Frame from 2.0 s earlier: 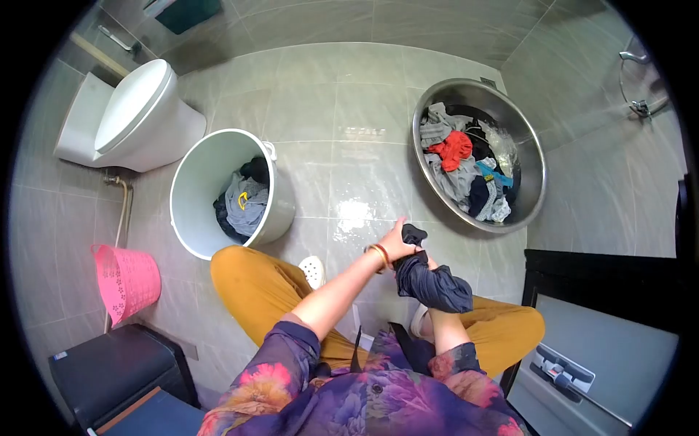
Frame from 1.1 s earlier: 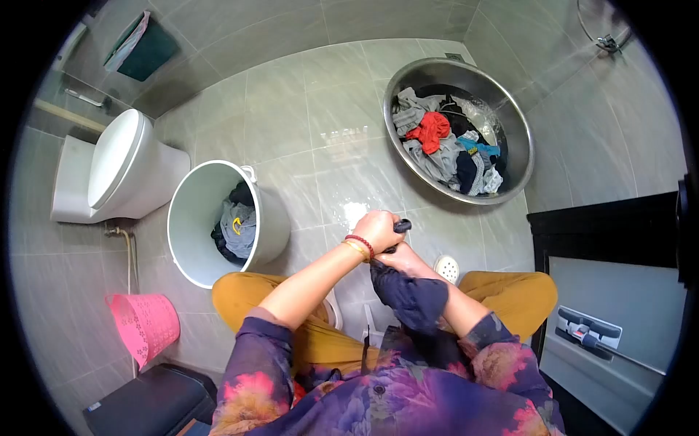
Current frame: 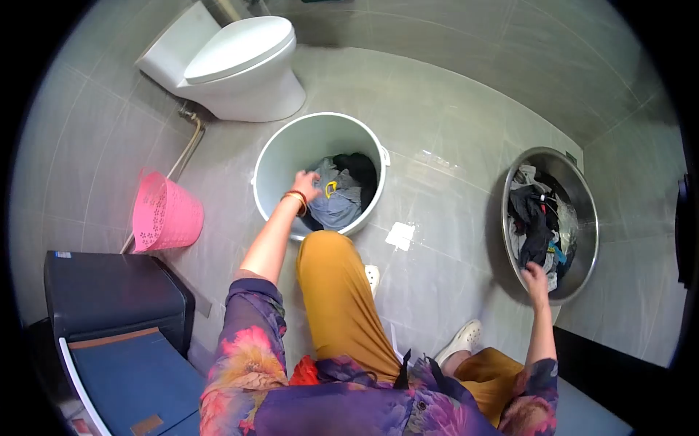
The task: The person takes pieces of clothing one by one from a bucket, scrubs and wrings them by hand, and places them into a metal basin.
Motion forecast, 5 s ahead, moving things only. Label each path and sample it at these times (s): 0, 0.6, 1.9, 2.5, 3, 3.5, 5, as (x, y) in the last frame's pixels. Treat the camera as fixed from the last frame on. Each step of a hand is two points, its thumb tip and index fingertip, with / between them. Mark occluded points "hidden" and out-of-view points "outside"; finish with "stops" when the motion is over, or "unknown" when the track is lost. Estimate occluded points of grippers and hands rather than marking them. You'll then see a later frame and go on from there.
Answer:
blue-grey shorts with yellow drawstring: (334, 197) (330, 189) (521, 110) (480, 245) (496, 257) (485, 246) (507, 252)
left hand: (319, 186)/(317, 174) (354, 198)/(344, 174) (492, 56)/(499, 37) (463, 204)/(472, 200) (489, 256)/(507, 255) (489, 221)/(495, 221) (496, 244)/(498, 249)
right hand: (524, 270)/(528, 261) (488, 306)/(493, 299) (526, 226)/(491, 222) (499, 280)/(492, 266) (511, 270)/(502, 248) (483, 288)/(490, 263) (491, 276)/(498, 280)

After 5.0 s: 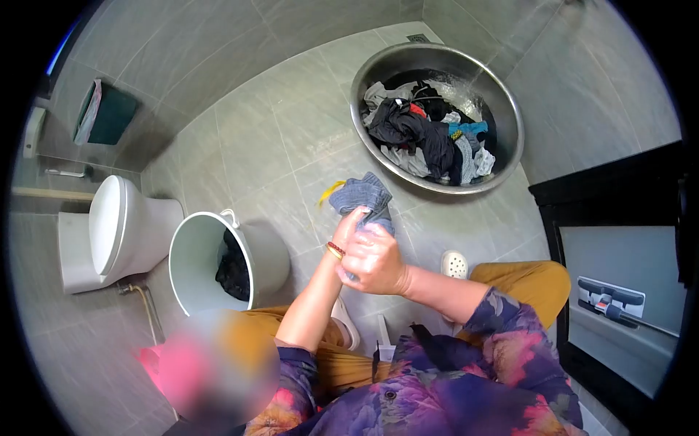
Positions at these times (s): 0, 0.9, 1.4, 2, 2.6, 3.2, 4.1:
blue-grey shorts with yellow drawstring: (364, 214) (400, 255) (392, 273) (399, 309) (373, 290) (383, 331) (366, 297)
left hand: (364, 205)/(372, 205) (389, 229)/(388, 220) (335, 219)/(377, 193) (418, 270)/(415, 260) (383, 232)/(376, 238) (320, 294)/(363, 283) (381, 231)/(372, 250)
right hand: (344, 265)/(355, 262) (406, 222)/(386, 225) (397, 255)/(367, 262) (367, 299)/(366, 267) (359, 277)/(368, 273) (386, 313)/(351, 333) (353, 280)/(360, 265)

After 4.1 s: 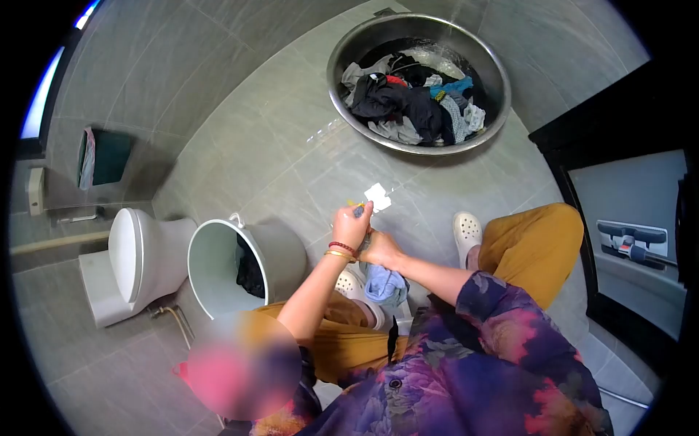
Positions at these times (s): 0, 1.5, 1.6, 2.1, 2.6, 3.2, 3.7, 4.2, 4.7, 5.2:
blue-grey shorts with yellow drawstring: (380, 272) (418, 127) stops
long black garment: (247, 251) (247, 251) (247, 251) (247, 251) (247, 248) (178, 304) (84, 333) (264, 236) (359, 211) (355, 238)
left hand: (372, 201)/(368, 221) (254, 270)/(232, 261) (257, 273)/(232, 262) (249, 268)/(235, 262) (252, 243)/(238, 239) (154, 284)/(145, 276) unknown
right hand: (355, 255)/(361, 240) (411, 221)/(411, 212) (409, 229)/(408, 219) (407, 249)/(408, 237) (401, 256)/(402, 244) (396, 259)/(396, 250) (281, 216)/(280, 219) (285, 160)/(269, 182) (358, 224)/(355, 209) (371, 234)/(354, 237)

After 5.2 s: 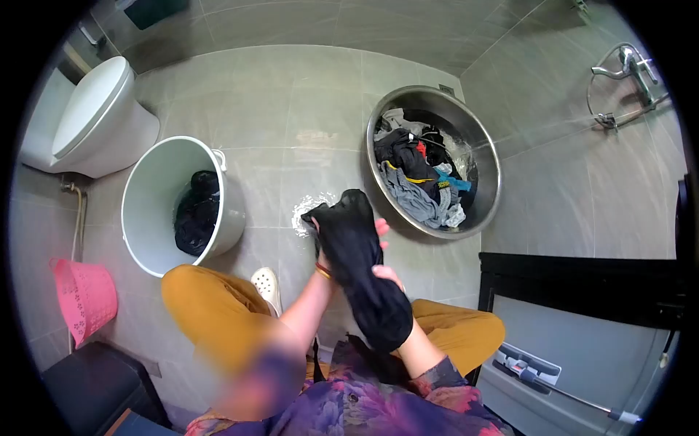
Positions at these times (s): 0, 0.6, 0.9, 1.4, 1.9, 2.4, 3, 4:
long black garment: (360, 262) (343, 212) (351, 218) (358, 209) (359, 217) (366, 204) (362, 208) (377, 259)
left hand: (328, 216)/(374, 218) (332, 195)/(367, 188) (334, 184)/(360, 188) (365, 180)/(368, 190) (351, 176)/(357, 187) (352, 187)/(364, 200) (377, 201)/(377, 215) (376, 242)/(373, 252)
right hand: (381, 268)/(358, 260) (368, 265)/(335, 272) (405, 250)/(402, 240) (329, 292)/(342, 284) (379, 249)/(404, 233) (403, 240)/(375, 234) (353, 284)/(352, 278) (395, 232)/(382, 240)

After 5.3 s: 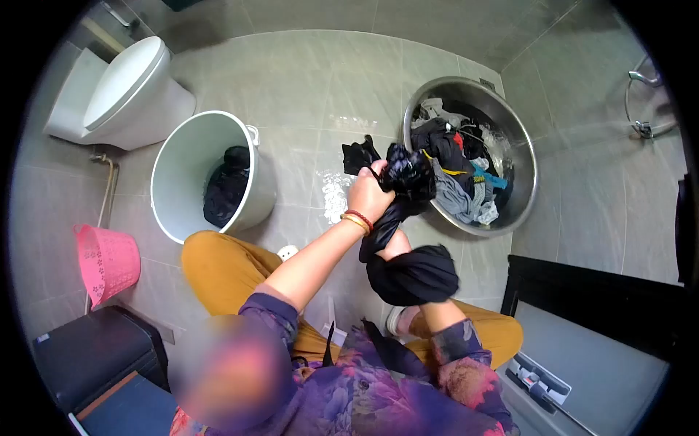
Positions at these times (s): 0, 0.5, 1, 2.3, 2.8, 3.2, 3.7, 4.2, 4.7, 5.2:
long black garment: (394, 223) (395, 249) (404, 229) (408, 237) (408, 273) (403, 272) (412, 278) (414, 255) (388, 183) (377, 186)
left hand: (391, 183)/(383, 161) (410, 210)/(401, 177) (343, 147)/(395, 137) (348, 163)/(401, 152) (420, 198)/(417, 191) (406, 201)/(397, 202) (423, 226)/(417, 210) (415, 272)/(406, 242) (385, 165)/(370, 140) (371, 133)/(366, 132)
right hand: (368, 238)/(367, 224) (385, 234)/(379, 232) (432, 251)/(398, 227) (421, 233)/(383, 227) (389, 265)/(386, 238) (377, 244)/(381, 224) (380, 247)/(388, 226) (404, 232)/(395, 227) (435, 242)/(428, 234) (364, 269)/(377, 247)

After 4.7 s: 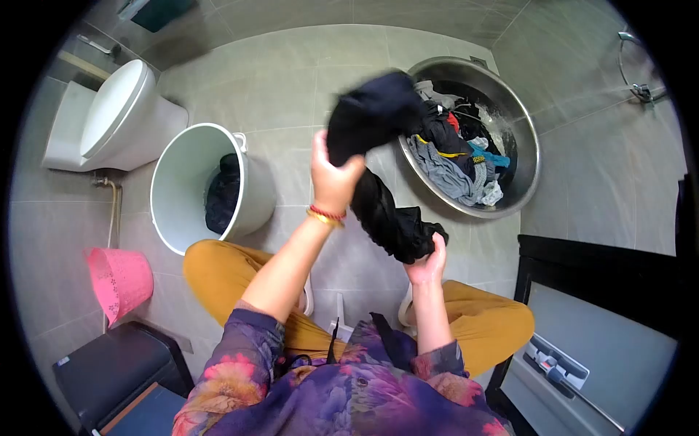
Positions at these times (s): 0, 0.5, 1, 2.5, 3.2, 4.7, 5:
long black garment: (371, 174) (349, 182) (343, 190) (384, 53) (432, 121) stops
small black garment: hidden hidden hidden hidden hidden (219, 174) (177, 147)
left hand: (363, 156)/(346, 132) (348, 124)/(344, 124) (382, 154)/(373, 144) outside (308, 113)/(308, 110) (218, 177)/(219, 176) (161, 138)/(166, 132)
right hand: (432, 230)/(423, 222) (346, 267)/(355, 243) (330, 268)/(325, 258) (400, 243)/(396, 242) (405, 247)/(402, 247) (373, 272)/(375, 272) (356, 231)/(351, 233)

